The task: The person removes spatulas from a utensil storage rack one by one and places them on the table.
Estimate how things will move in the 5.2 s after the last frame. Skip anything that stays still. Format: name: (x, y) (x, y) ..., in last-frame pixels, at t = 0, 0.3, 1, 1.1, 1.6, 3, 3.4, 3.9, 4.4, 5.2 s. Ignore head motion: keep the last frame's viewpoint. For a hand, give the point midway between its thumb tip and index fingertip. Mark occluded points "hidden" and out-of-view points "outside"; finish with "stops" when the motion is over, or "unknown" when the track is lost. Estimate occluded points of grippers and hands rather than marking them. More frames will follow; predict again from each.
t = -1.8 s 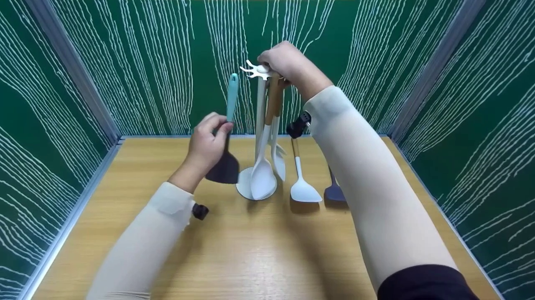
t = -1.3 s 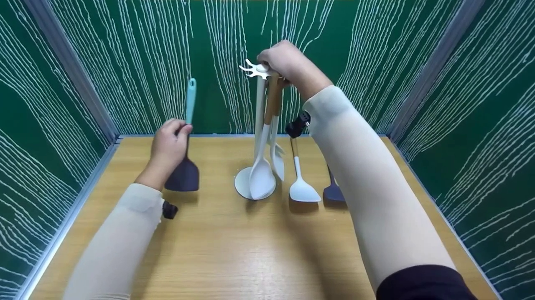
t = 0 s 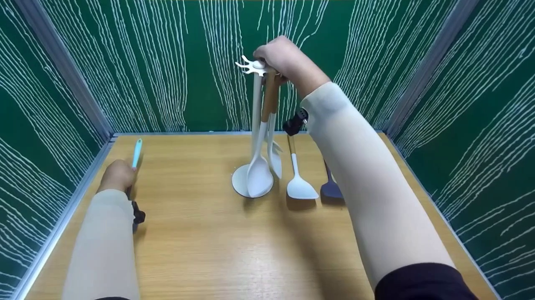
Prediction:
dark spatula with teal handle: (134, 168) (138, 176) (135, 179) (132, 177) (131, 171) (132, 171) (130, 175) (127, 180) (123, 185) (123, 185)
left hand: (146, 171) (149, 180) (142, 190) (142, 189) (142, 186) (141, 180) (155, 147) (211, 85) (260, 59) (275, 69)

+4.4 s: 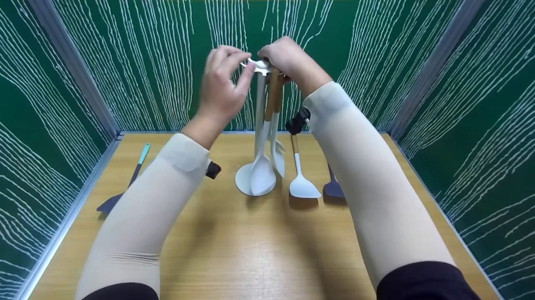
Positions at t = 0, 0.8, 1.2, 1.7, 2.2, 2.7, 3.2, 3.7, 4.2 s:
left hand: (263, 60) (278, 69) (277, 69) (272, 69) (267, 66) (264, 65) (266, 66) (266, 68) (259, 98)

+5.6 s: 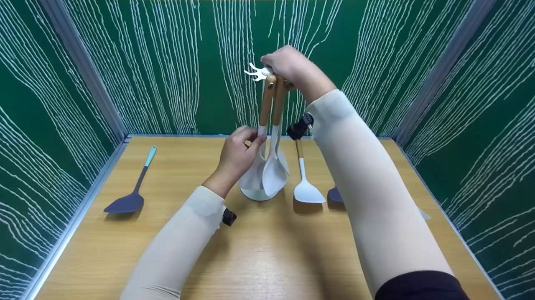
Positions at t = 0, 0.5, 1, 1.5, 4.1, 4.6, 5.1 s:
white spatula with wooden handle: (261, 140) (260, 139) (258, 140) (222, 138) (168, 176) (171, 177) (169, 170)
left hand: (275, 135) (276, 134) (273, 135) (239, 132) (175, 175) (176, 177) (181, 159)

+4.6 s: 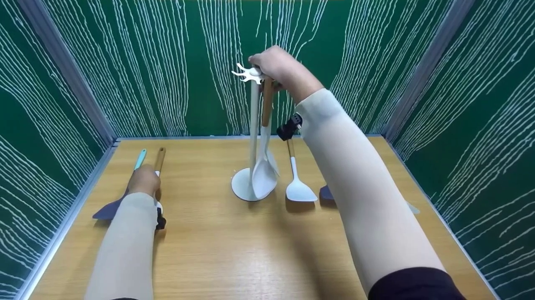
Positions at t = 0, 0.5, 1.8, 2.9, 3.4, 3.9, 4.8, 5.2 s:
left hand: (167, 180) (171, 162) (265, 80) (265, 80) (259, 78) (256, 77) (257, 78) (250, 86)
right hand: (261, 63) (261, 64) (262, 63) (268, 62) (274, 65) (274, 68) (262, 68) (262, 70)

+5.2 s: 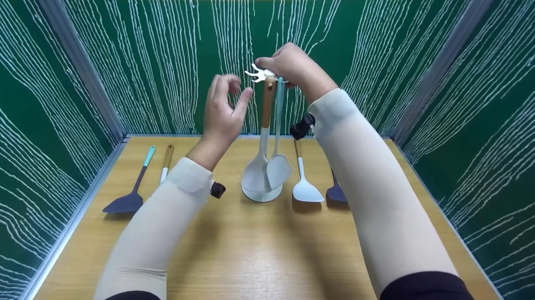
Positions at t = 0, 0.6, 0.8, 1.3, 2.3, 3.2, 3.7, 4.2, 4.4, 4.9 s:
white spatula with wooden handle: (263, 141) (264, 142) (263, 142) (264, 142) (262, 141) (213, 139) (197, 143) (200, 161) (198, 168) (194, 177)
left hand: (261, 86) (280, 128) (280, 133) (280, 136) (278, 135) (228, 129) (211, 130) (213, 149) (212, 155) (208, 166)

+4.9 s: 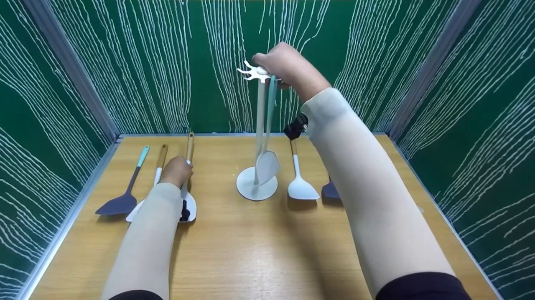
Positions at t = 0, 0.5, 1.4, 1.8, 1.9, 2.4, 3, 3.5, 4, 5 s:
white spatula with wooden handle: (186, 177) (186, 180) (186, 180) (186, 179) (185, 180) (190, 213) stops
left hand: (202, 165) (202, 169) (199, 179) (199, 179) (199, 178) (215, 141) (250, 83) (269, 77) (267, 76) (261, 73)

